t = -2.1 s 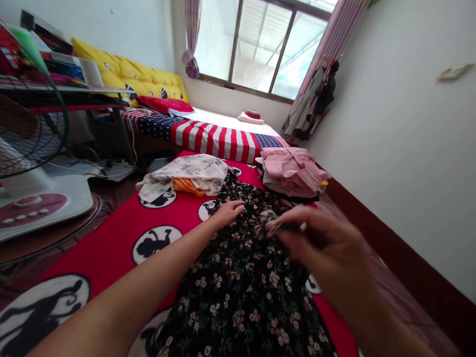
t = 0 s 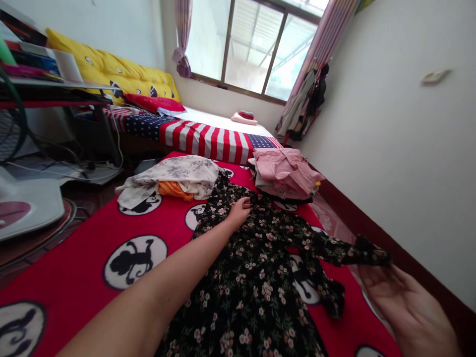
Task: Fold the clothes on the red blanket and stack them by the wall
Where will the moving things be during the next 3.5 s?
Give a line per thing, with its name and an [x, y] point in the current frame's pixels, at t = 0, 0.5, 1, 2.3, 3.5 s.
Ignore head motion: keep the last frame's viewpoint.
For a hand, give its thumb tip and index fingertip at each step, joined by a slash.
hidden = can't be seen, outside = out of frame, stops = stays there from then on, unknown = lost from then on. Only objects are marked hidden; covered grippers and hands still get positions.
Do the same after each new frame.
black floral dress: [245, 273] [242, 272] [238, 267] [240, 268] [233, 292]
left hand: [252, 210]/[253, 199] [222, 192]/[229, 193] [218, 212]/[220, 206] [229, 235]/[234, 222] [169, 224]/[192, 217]
right hand: [386, 266]/[386, 252] [284, 194]/[283, 193] [267, 227]/[262, 225] [279, 239]/[279, 241] [310, 311]/[303, 290]

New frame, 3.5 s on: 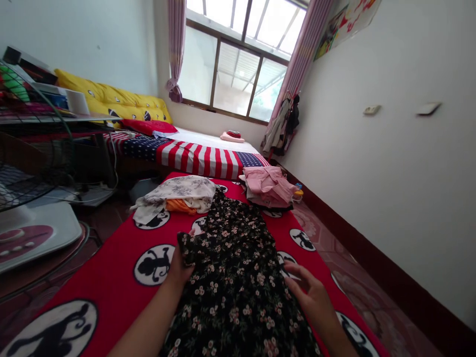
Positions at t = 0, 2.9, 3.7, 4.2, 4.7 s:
black floral dress: [237, 276] [223, 275] [222, 287] [219, 285] [225, 270]
left hand: [186, 232]/[199, 227] [230, 228]/[226, 231] [226, 224]/[222, 229] [221, 222]/[220, 227] [230, 228]/[231, 227]
right hand: [287, 278]/[284, 269] outside/[206, 350] outside unknown

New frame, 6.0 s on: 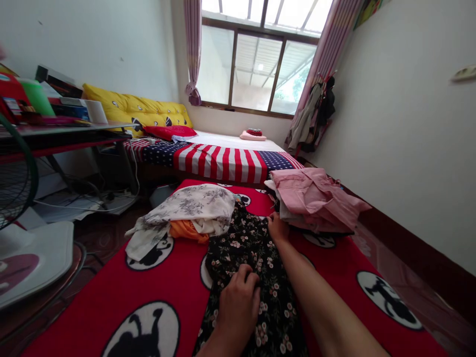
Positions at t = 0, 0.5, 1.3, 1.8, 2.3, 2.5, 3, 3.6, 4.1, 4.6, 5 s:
black floral dress: [264, 286] [266, 301] outside [250, 323] [245, 320] [245, 324] [252, 337] [255, 346] outside [253, 336] [260, 324]
left hand: [253, 289]/[259, 286] [254, 289]/[258, 283] [246, 195]/[248, 191] [241, 239]/[243, 230] [219, 217]/[220, 203] [225, 220]/[227, 203] [228, 244]/[236, 256] [236, 251]/[230, 246] [248, 258]/[250, 250] [236, 267]/[245, 258] [248, 287]/[253, 286]
right hand: [268, 217]/[267, 217] [253, 243]/[252, 230] [229, 238]/[226, 220] unknown

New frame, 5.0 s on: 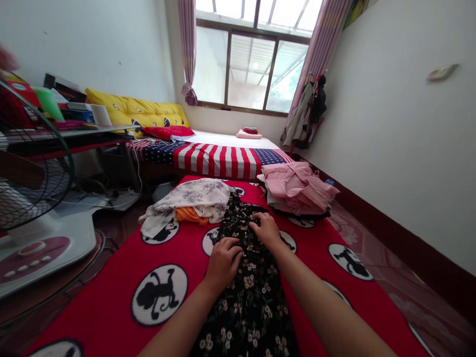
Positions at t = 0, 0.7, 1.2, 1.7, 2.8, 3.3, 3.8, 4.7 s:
black floral dress: [249, 278] [246, 276] [248, 274] [246, 273] [241, 326] outside [245, 293] [239, 284]
left hand: [240, 252]/[244, 252] [229, 248]/[229, 248] [228, 250]/[230, 251] [222, 246]/[221, 238] outside/[211, 345] outside [222, 254]/[224, 261] [206, 254]/[203, 242]
right hand: [252, 224]/[251, 218] [231, 216]/[231, 220] [232, 219]/[238, 224] [238, 208]/[239, 203] outside outside [270, 271]/[270, 269] [241, 335]/[245, 275]

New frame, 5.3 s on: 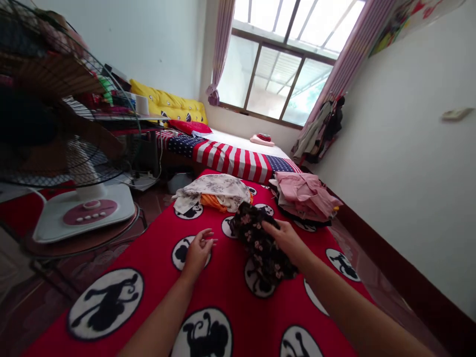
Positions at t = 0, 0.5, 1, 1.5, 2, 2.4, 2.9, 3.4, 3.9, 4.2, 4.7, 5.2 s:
black floral dress: [264, 241] [249, 249] [260, 283] [271, 286] [269, 284] [274, 282] [265, 280] [265, 283] [267, 282] [267, 281] [265, 280] [264, 286]
left hand: [215, 238]/[211, 231] [194, 227]/[209, 230] [209, 237]/[210, 237] [220, 275]/[220, 274] [216, 292]/[198, 312] [234, 276]/[241, 266] [253, 282]/[257, 259] [247, 274]/[248, 253] [215, 308]/[225, 304] [210, 289]/[220, 300] [218, 290]/[226, 294] [224, 282]/[221, 262]
right hand: [260, 222]/[256, 227] [289, 226]/[273, 236] [306, 314]/[305, 307] [244, 298]/[239, 280] [240, 304]/[230, 293] [239, 304]/[228, 295] [275, 281]/[278, 262] [306, 289]/[312, 277] [281, 326]/[272, 317] [289, 326]/[278, 323] [296, 310]/[291, 302] [281, 262]/[283, 247]

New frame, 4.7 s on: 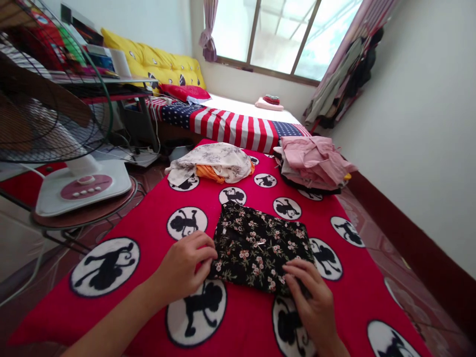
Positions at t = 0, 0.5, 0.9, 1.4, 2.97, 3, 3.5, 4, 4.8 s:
black floral dress: [260, 248] [261, 252] [269, 258] [276, 266] [348, 93] [341, 101] [312, 154] stops
left hand: [211, 258]/[219, 261] [219, 249]/[216, 231] [221, 253]/[229, 237] [242, 201]/[240, 200] [332, 85]/[327, 84] [326, 100]/[321, 98] [287, 171]/[281, 167] [250, 240]/[257, 241] [247, 233]/[252, 233]
right hand: [291, 275]/[287, 268] [280, 230]/[284, 216] [285, 245]/[285, 237] [294, 253]/[280, 254] [375, 91]/[374, 92] [367, 104]/[365, 105] [340, 162]/[346, 158] [258, 236]/[258, 222] [269, 234]/[263, 231]

